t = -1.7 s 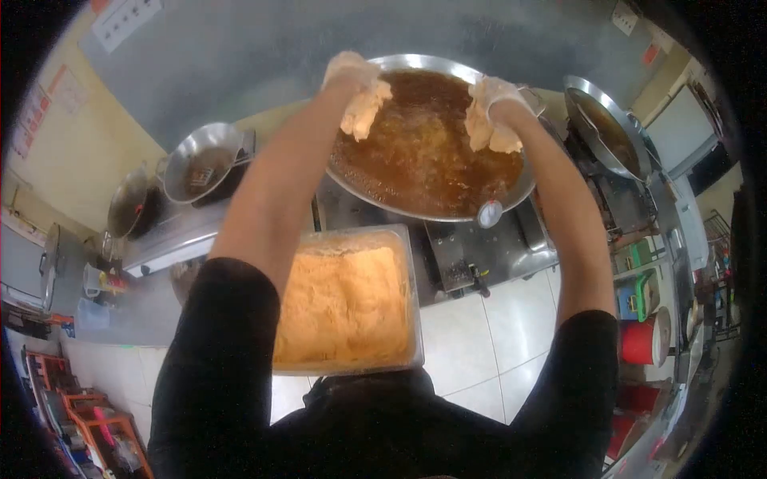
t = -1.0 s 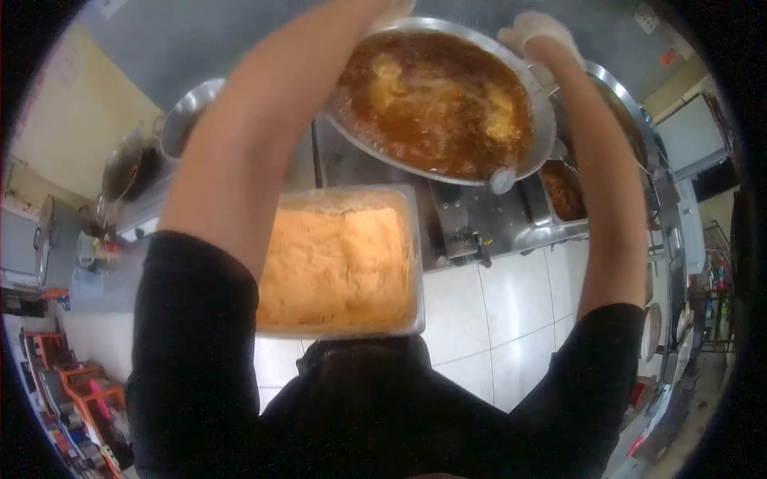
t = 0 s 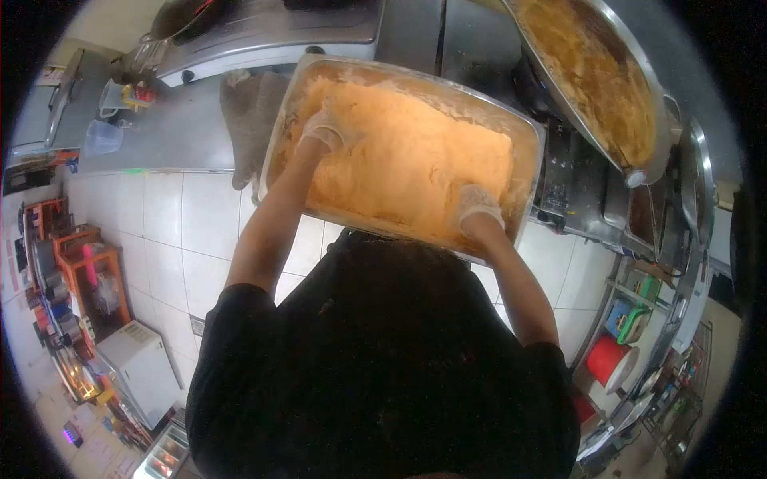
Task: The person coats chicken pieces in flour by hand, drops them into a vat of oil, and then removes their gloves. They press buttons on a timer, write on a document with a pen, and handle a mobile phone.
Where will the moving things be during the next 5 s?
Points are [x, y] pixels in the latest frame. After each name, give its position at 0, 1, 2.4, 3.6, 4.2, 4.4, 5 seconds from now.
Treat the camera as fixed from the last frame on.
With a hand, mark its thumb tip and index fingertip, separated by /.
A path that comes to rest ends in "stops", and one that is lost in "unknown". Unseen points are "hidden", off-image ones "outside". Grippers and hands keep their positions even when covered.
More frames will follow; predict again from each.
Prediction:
handful of floured chicken pieces: hidden [467, 179] [451, 160] [427, 173] [423, 166] [427, 171] [446, 185]
floured chicken piece: hidden hidden hidden hidden [354, 159] [375, 163] [419, 156]
left hand: [364, 126]/[361, 101] [372, 165]/[388, 144] [360, 140]/[364, 131] [344, 181]/[340, 169] [346, 129]/[350, 135] [378, 133]/[371, 137] [422, 142]/[422, 143]
right hand: [469, 205]/[468, 200] [468, 180]/[475, 167] [435, 127]/[452, 125] [421, 141]/[430, 148] [411, 143]/[429, 145] [410, 153]/[425, 151] [427, 165]/[441, 163]

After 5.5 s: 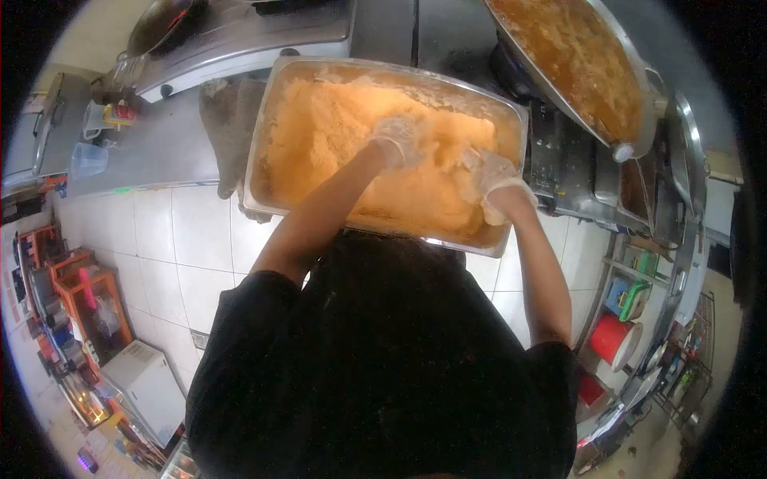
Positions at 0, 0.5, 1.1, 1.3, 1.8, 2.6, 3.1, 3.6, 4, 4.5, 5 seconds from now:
handful of floured chicken pieces: [477, 180] [473, 176] [466, 181] [468, 180] [478, 185] [484, 187] [479, 189] [471, 191] [465, 193] stops
left hand: [429, 143]/[423, 124] [418, 188]/[418, 181] [360, 153]/[350, 113] [361, 167]/[360, 128] [396, 165]/[400, 149] [413, 149]/[429, 145] [370, 109]/[361, 90] [336, 122]/[335, 101] [338, 134]/[336, 130] [338, 107]/[330, 102] [338, 166]/[352, 150]
right hand: [469, 163]/[472, 157] [484, 145]/[488, 152] [476, 149]/[484, 151] [481, 150]/[487, 152] [490, 158]/[494, 156] [493, 155]/[498, 158] [485, 157]/[493, 157] [481, 158]/[487, 160] [474, 160]/[481, 162] stops

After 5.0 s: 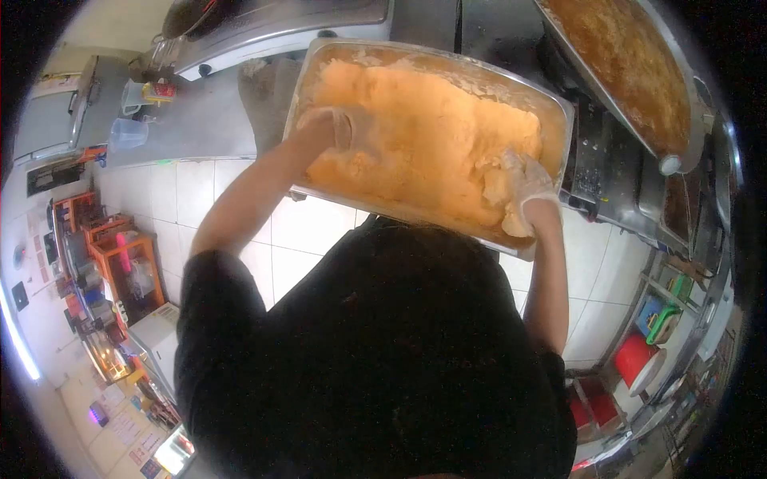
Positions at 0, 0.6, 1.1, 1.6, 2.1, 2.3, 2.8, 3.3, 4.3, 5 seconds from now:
handful of floured chicken pieces: [501, 186] [500, 188] [494, 185] [493, 188] [496, 190] [499, 191] [493, 182] [474, 169] [480, 128] [474, 145]
handful of floured chicken pieces: hidden hidden [368, 151] [383, 179] [365, 169] [333, 139] [377, 121] [369, 114] [396, 97] [399, 92]
left hand: [373, 149]/[389, 134] [377, 126]/[379, 116] [398, 132]/[399, 129] [411, 178]/[406, 169] [397, 154]/[404, 150] [373, 119]/[375, 103] [408, 109]/[406, 104] [398, 106]/[397, 95] [389, 95]/[402, 77] [412, 84]/[413, 70]
right hand: [509, 151]/[519, 155] [512, 152]/[516, 157] [504, 148]/[510, 154] [500, 152]/[506, 155] [504, 153]/[503, 160] [509, 154]/[509, 157] [497, 149]/[508, 154] [466, 141]/[481, 140] [489, 127]/[502, 124] [494, 155]/[487, 126]

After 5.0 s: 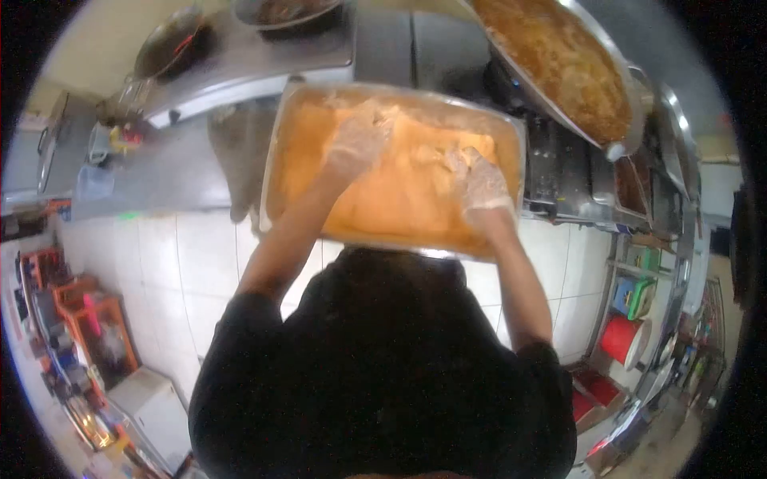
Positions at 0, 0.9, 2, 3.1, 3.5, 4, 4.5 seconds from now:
handful of floured chicken pieces: [447, 170] [612, 27] hidden hidden hidden hidden hidden
handful of floured chicken pieces: [374, 129] outside hidden hidden hidden hidden hidden
small floured chicken piece: hidden hidden hidden [472, 153] [473, 162] [594, 65] [576, 59]
left hand: [386, 121]/[385, 109] outside [598, 40]/[575, 20] [341, 185]/[347, 166] [360, 183]/[365, 164] [359, 181]/[356, 170] [355, 178]/[352, 173]
right hand: [466, 176]/[456, 151] outside [638, 45]/[619, 13] [470, 156]/[473, 149] [479, 154]/[483, 151] [604, 77]/[601, 51] [608, 21]/[613, 26]

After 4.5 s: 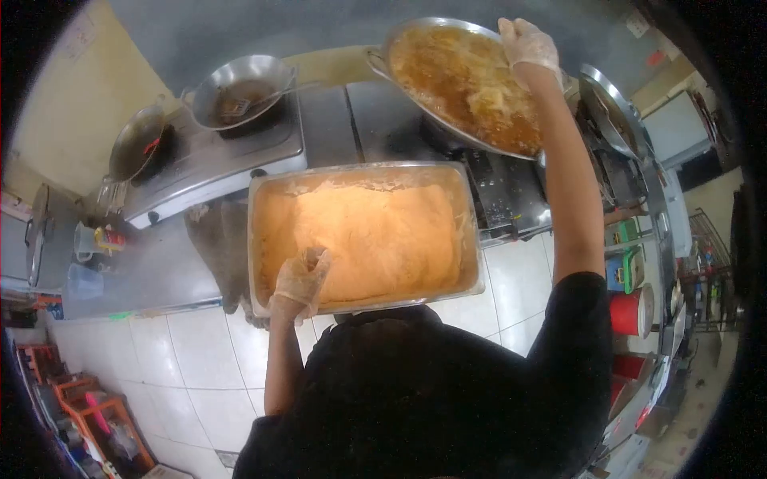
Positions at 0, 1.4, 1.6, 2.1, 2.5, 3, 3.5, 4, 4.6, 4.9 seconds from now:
steel tray of orange flour: [366, 238] [333, 234] [354, 277] [484, 353] [565, 334] [626, 308] [661, 268] [664, 257] [655, 257] [655, 257]
left hand: [327, 255]/[324, 251] [229, 246]/[240, 240] [242, 275]/[247, 269] [433, 306]/[430, 297] [564, 275]/[559, 274] [653, 269]/[648, 265] [684, 240]/[677, 230] [682, 248]/[678, 242] [678, 255]/[675, 256] [677, 259]/[674, 262]
right hand: [506, 42]/[513, 43] [444, 240]/[444, 224] [471, 290]/[475, 288] [557, 393]/[550, 390] [602, 381]/[594, 382] [629, 368]/[620, 368] [664, 300]/[659, 300] [670, 264]/[666, 261] [681, 270]/[676, 271] [685, 268]/[679, 261]

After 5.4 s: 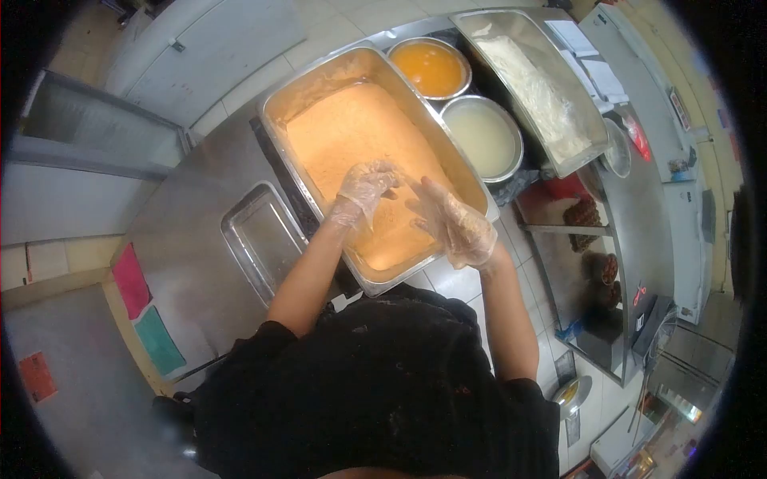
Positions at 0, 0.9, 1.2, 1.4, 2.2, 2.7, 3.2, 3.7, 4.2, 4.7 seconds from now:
left hand: [396, 170]/[400, 169] [408, 197]/[412, 199] [405, 199]/[407, 197] [415, 207]/[419, 204] [412, 202]/[419, 195] [399, 187]/[406, 193] [379, 188]/[367, 159] [361, 171]/[403, 163] [381, 181]/[420, 177] [390, 197]/[421, 199]
right hand: [458, 197]/[424, 177] [457, 190]/[424, 175] [471, 194]/[441, 177] [473, 188]/[447, 164] [447, 208]/[415, 199] [462, 206]/[430, 199] [485, 236]/[475, 223] [452, 256]/[448, 243] [435, 205]/[447, 188] [436, 215]/[437, 210]

